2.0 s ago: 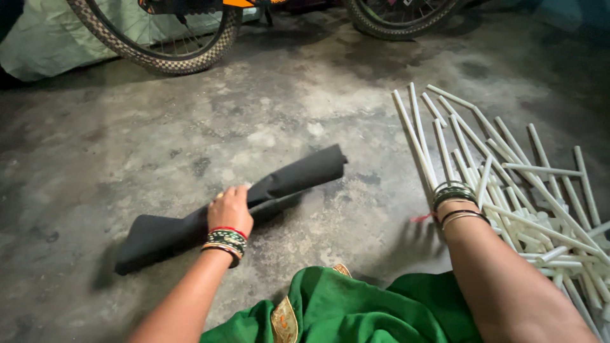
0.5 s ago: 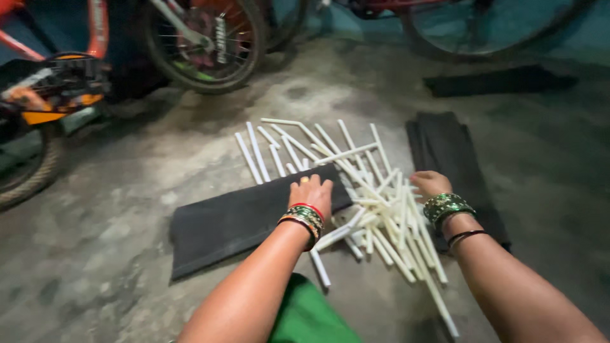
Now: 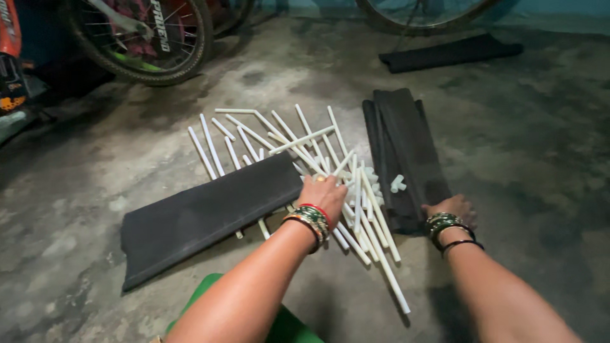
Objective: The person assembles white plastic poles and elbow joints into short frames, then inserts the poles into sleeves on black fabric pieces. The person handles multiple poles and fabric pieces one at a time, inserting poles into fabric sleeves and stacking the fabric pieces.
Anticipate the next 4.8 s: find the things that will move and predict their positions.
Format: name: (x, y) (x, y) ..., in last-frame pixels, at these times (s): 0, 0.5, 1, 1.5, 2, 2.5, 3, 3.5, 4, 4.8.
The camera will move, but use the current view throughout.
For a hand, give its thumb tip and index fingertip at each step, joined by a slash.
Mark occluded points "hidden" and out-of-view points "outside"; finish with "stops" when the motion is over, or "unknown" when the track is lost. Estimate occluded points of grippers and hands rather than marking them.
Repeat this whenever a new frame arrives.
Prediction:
black fabric piece: (210, 217) (210, 217) (210, 217) (210, 217) (210, 217) (210, 217) (210, 217) (210, 169) (106, 153) (120, 211)
curled dark grey fabric piece: (412, 152) (402, 154) (334, 138) (280, 117) (49, 229) (92, 261) (93, 257) (84, 261) (38, 262) outside
folded black fabric piece: (386, 162) (377, 165) (344, 115) (274, 116) outside (158, 193) (155, 193) (156, 204) (25, 180) (61, 290)
left hand: (335, 203)/(339, 195) (314, 204)/(318, 196) (308, 206)/(311, 199) (300, 203)/(284, 189) (152, 125)/(192, 138) (136, 198)/(138, 197) (147, 192)/(136, 188) (139, 207)/(142, 204) (23, 194)/(32, 194) (66, 323)/(66, 332)
right hand: (424, 209)/(456, 207) (397, 197)/(408, 176) (381, 170)/(379, 158) (362, 139)/(352, 121) (193, 159)/(160, 141) (231, 201)/(222, 182) (289, 199)/(286, 192) (200, 157)/(192, 152) outside (132, 262)/(124, 252)

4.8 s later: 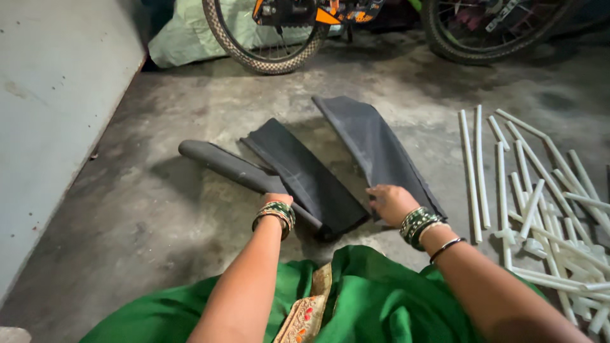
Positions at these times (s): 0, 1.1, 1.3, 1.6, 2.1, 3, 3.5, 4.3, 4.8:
curled dark grey fabric piece: (243, 173) (277, 151) (269, 167) (269, 167) (269, 167) (269, 167) hidden hidden hidden
folded black fabric piece: (305, 176) (308, 155) (308, 155) (308, 155) (308, 155) (308, 155) (308, 155) hidden hidden
left hand: (291, 198)/(284, 202) (333, 219)/(334, 198) (334, 216)/(334, 207) (357, 203)/(357, 198) (452, 209)/(451, 196) outside outside outside outside
right hand: (371, 202)/(368, 189) (364, 233)/(364, 212) (366, 230)/(366, 211) (370, 225)/(368, 213) (460, 212)/(465, 198) outside outside outside outside

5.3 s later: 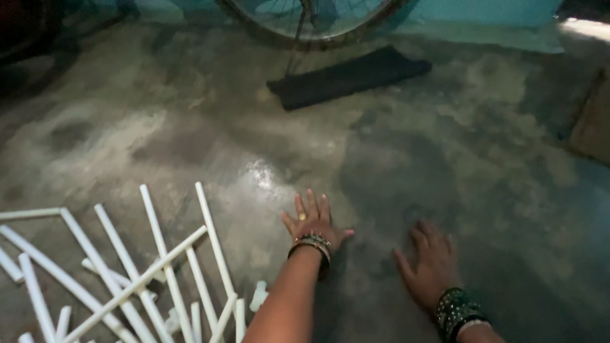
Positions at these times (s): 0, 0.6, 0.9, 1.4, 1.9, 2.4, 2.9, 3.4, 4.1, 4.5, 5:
black fabric piece: (347, 78) (347, 78) (347, 78) (347, 78) (347, 78) (331, 95) (395, 194) (415, 185) (395, 192) (347, 228) (239, 269)
left hand: (353, 230)/(322, 192) (350, 217)/(324, 182) (350, 212)/(324, 180) (346, 209)/(321, 180) (345, 218)/(319, 187) (340, 208)/(316, 179) (337, 196)/(323, 167) (349, 239)/(353, 202) outside/(312, 287) outside outside
right hand: (396, 252)/(415, 230) (396, 237)/(412, 216) (355, 131)/(376, 104) (331, 116)/(342, 94) (327, 100)/(336, 73) (334, 108)/(336, 100) (393, 245)/(388, 215) (388, 250)/(383, 221) (394, 249)/(387, 223) (375, 261)/(387, 267) outside

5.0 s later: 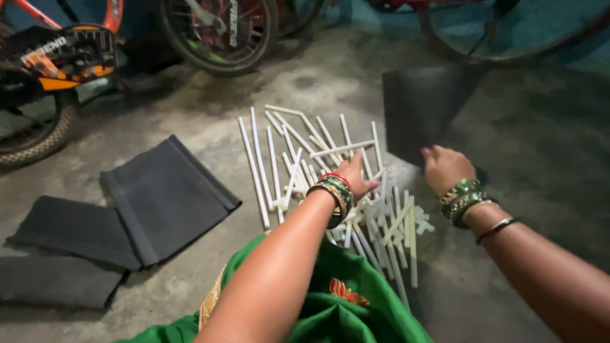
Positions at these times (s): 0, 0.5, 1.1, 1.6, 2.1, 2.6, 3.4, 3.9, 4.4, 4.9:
black fabric piece: (424, 114) (300, 61) (159, 104) (59, 188) (82, 221) (113, 233) (75, 231) (138, 202) (70, 192) (88, 182)
left hand: (375, 186)/(355, 148) (312, 131)/(245, 98) (126, 152)/(122, 143) (26, 216)/(32, 210) (32, 243)/outside (135, 263)/(135, 257) (112, 232)/(122, 219) (98, 231)/(85, 219) (68, 214)/(63, 206) (59, 239)/(59, 242)
right hand: (425, 149)/(432, 160) (289, 90)/(308, 100) (201, 49)/(197, 65) (169, 99)/(164, 109) (217, 185)/(223, 187) (205, 219)/(204, 200) (189, 216)/(175, 202) (224, 171)/(218, 160) (215, 178)/(221, 156) (216, 191)/(230, 172)

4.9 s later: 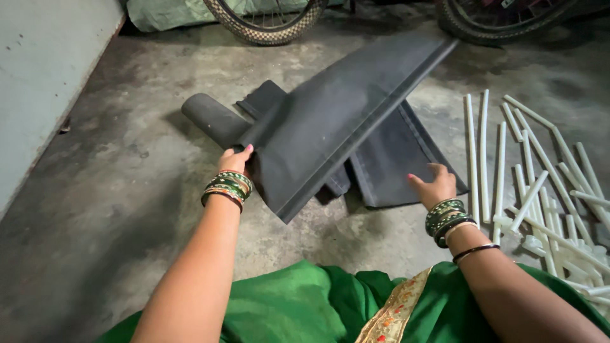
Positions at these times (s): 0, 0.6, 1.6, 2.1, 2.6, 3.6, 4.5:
black fabric piece: (338, 119) (335, 123) (335, 123) (335, 123) (335, 123) (327, 121) (395, 112)
long white plastic pole: (472, 160) (472, 160) (472, 160) (474, 151) (475, 121) (319, 107) (352, 123)
left hand: (253, 143)/(248, 144) (310, 187)/(308, 151) (350, 216)/(352, 204) (348, 211)/(350, 197) (357, 195)/(355, 184) (300, 158)/(291, 152) (314, 174)/(312, 166)
right hand: (409, 177)/(434, 165) (392, 191)/(405, 175) (424, 187)/(444, 193) (453, 211)/(470, 212) (451, 163)/(457, 160) (360, 167)/(357, 169) (421, 159)/(416, 155)

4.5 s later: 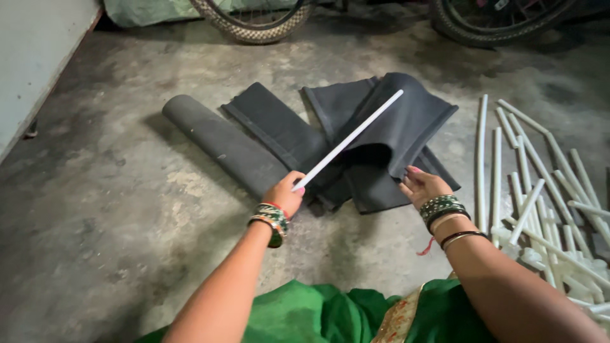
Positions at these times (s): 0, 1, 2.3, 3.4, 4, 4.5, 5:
black fabric piece: (391, 124) (413, 120) (407, 122) (402, 120) stops
long white plastic pole: (347, 141) (322, 182) (300, 192) (291, 197) (289, 197) (303, 202) (307, 202)
left hand: (304, 188)/(302, 179) (225, 217)/(234, 211) (296, 201)/(298, 198) (283, 208)/(286, 207) (286, 205)/(288, 208) (297, 210)/(303, 218) (309, 206)/(314, 217)
right hand: (415, 171)/(410, 166) (432, 161)/(433, 161) (420, 162)/(423, 166) (414, 162)/(421, 166) (411, 164)/(413, 163) (414, 163)/(413, 165) (409, 163)/(409, 165)

